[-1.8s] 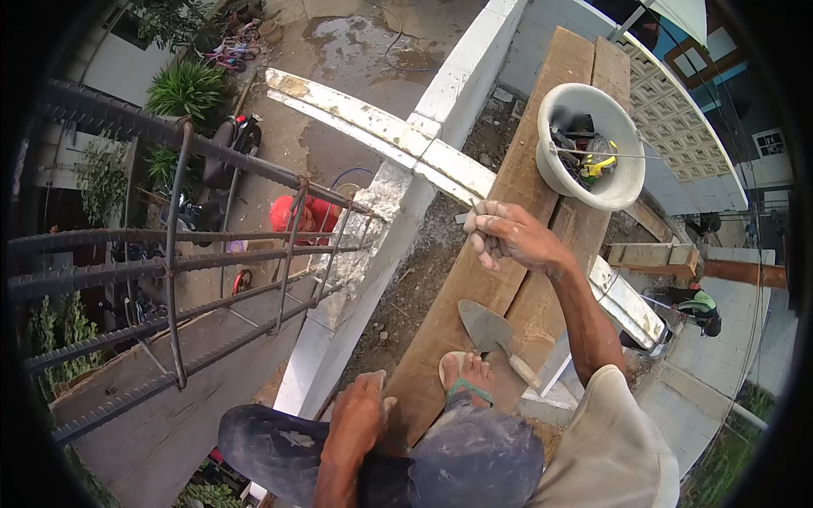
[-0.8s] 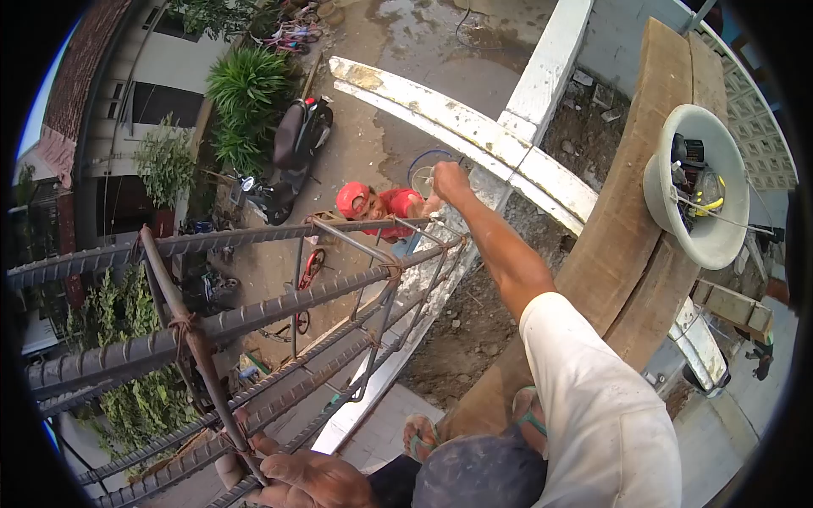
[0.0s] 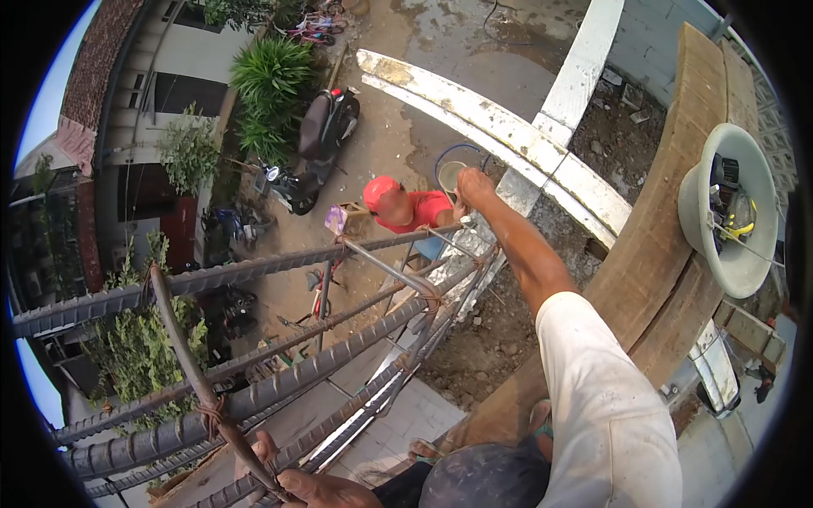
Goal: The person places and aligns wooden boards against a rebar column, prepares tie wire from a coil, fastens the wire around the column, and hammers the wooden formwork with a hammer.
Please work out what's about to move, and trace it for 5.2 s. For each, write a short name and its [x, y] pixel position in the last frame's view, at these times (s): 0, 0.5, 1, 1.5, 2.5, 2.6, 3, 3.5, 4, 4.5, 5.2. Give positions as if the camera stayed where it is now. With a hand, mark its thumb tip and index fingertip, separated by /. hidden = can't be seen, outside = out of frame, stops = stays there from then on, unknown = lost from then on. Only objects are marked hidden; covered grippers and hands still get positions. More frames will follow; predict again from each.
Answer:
grey plywood formwork board: [248, 464] [247, 486] [274, 387] [191, 358] hidden hidden hidden hidden hidden hidden hidden
small flat metal strip: hidden hidden [523, 393] outside hidden hidden hidden hidden hidden hidden hidden
left hand: [282, 474]/[259, 454] outside/[221, 471] [273, 480]/[267, 462] [210, 445]/[217, 434] unknown
right hand: [456, 188]/[465, 179] [467, 179]/[468, 172] [514, 363]/[521, 350] outside unknown

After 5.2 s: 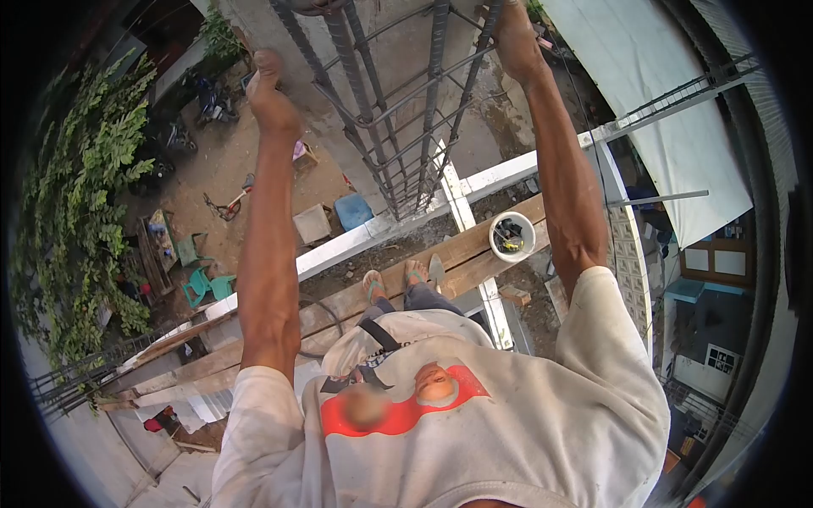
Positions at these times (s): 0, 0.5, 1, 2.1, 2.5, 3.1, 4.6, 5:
grey plywood formwork board: [381, 63] [383, 53] [375, 77] outside [357, 30] outside [369, 79] [370, 81]
left hand: [254, 55]/[284, 54] [239, 45]/[275, 41] [243, 45]/[272, 39] [249, 47]/[283, 42] [244, 46]/[283, 45] [243, 43]/[276, 37] [251, 50]/[282, 64] [250, 48]/[279, 65]

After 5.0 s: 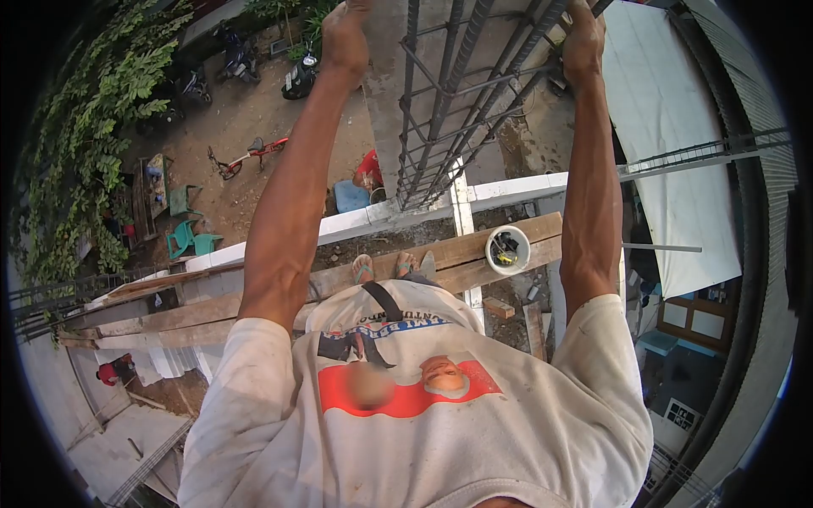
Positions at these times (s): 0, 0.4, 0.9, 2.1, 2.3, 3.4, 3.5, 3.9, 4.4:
grey plywood formwork board: [451, 57] [448, 57] [451, 58] outside outside outside outside outside outside
left hand: outside/[371, 16] outside/[366, 19] outside/[371, 11] outside outside outside outside outside/[353, 1] unknown

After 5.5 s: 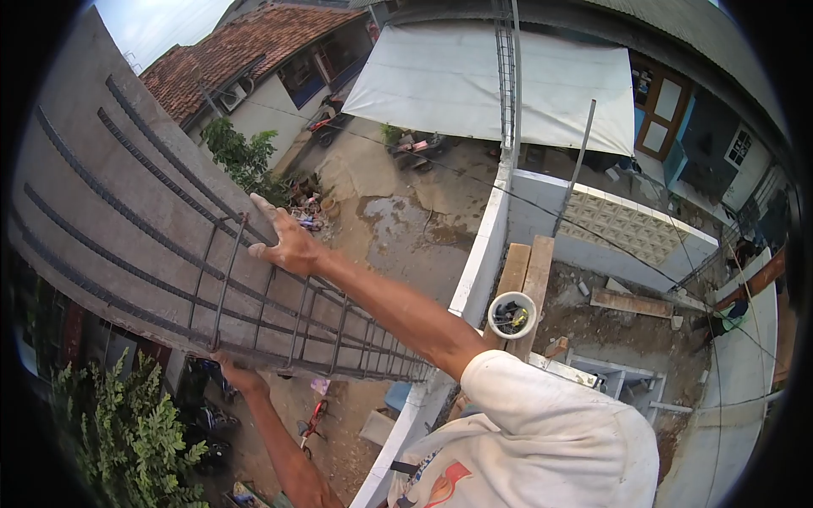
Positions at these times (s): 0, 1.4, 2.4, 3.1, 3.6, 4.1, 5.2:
grey plywood formwork board: [159, 248] [195, 273] [282, 329] [277, 334] stops
right hand: [255, 254]/[260, 192] [258, 256]/[266, 195] [258, 247]/[254, 210] [255, 253]/[255, 214] [255, 252]/[255, 213] [254, 253]/[257, 210] [277, 222]/[263, 212]

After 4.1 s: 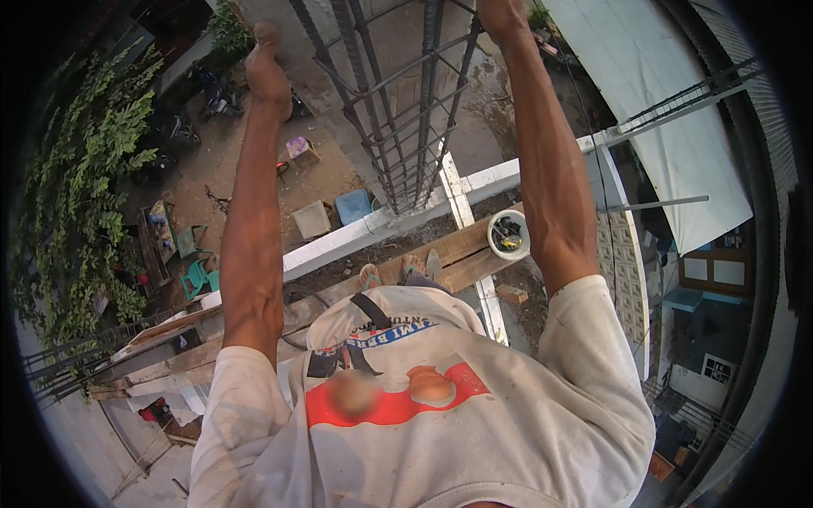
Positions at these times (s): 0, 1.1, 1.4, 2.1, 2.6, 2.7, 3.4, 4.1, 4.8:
grey plywood formwork board: [371, 57] [370, 53] [364, 54] [448, 137] stops
thin strand of tie wire: hidden hidden hidden hidden hidden hidden [312, 283] [309, 270] [304, 260]
left hand: [258, 29]/[288, 31] [251, 34]/[286, 23] [245, 34]/[285, 23] [263, 141]/[284, 127] [316, 294]/[312, 298] [322, 303]/[317, 308] [335, 308]/[324, 313] [337, 309]/[324, 311] [335, 315]/[326, 316]
right hand: outside outside outside [476, 151]/[465, 154] [375, 247]/[377, 244] [364, 246]/[365, 241] [312, 282]/[313, 279] [312, 269]/[313, 273] [304, 254]/[303, 258]

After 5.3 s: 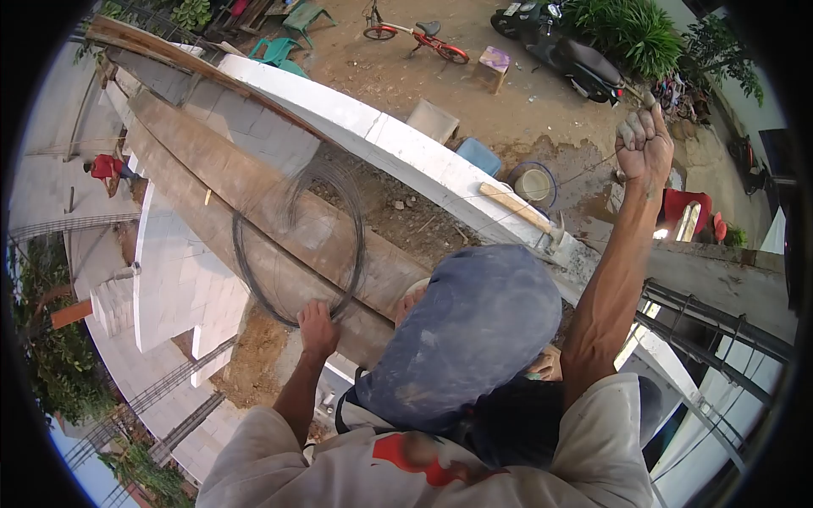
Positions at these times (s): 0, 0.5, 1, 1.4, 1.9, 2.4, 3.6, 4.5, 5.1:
thin strand of tie wire: [622, 127] [670, 135] [733, 154] hidden hidden hidden [770, 178] [759, 180] [772, 185]

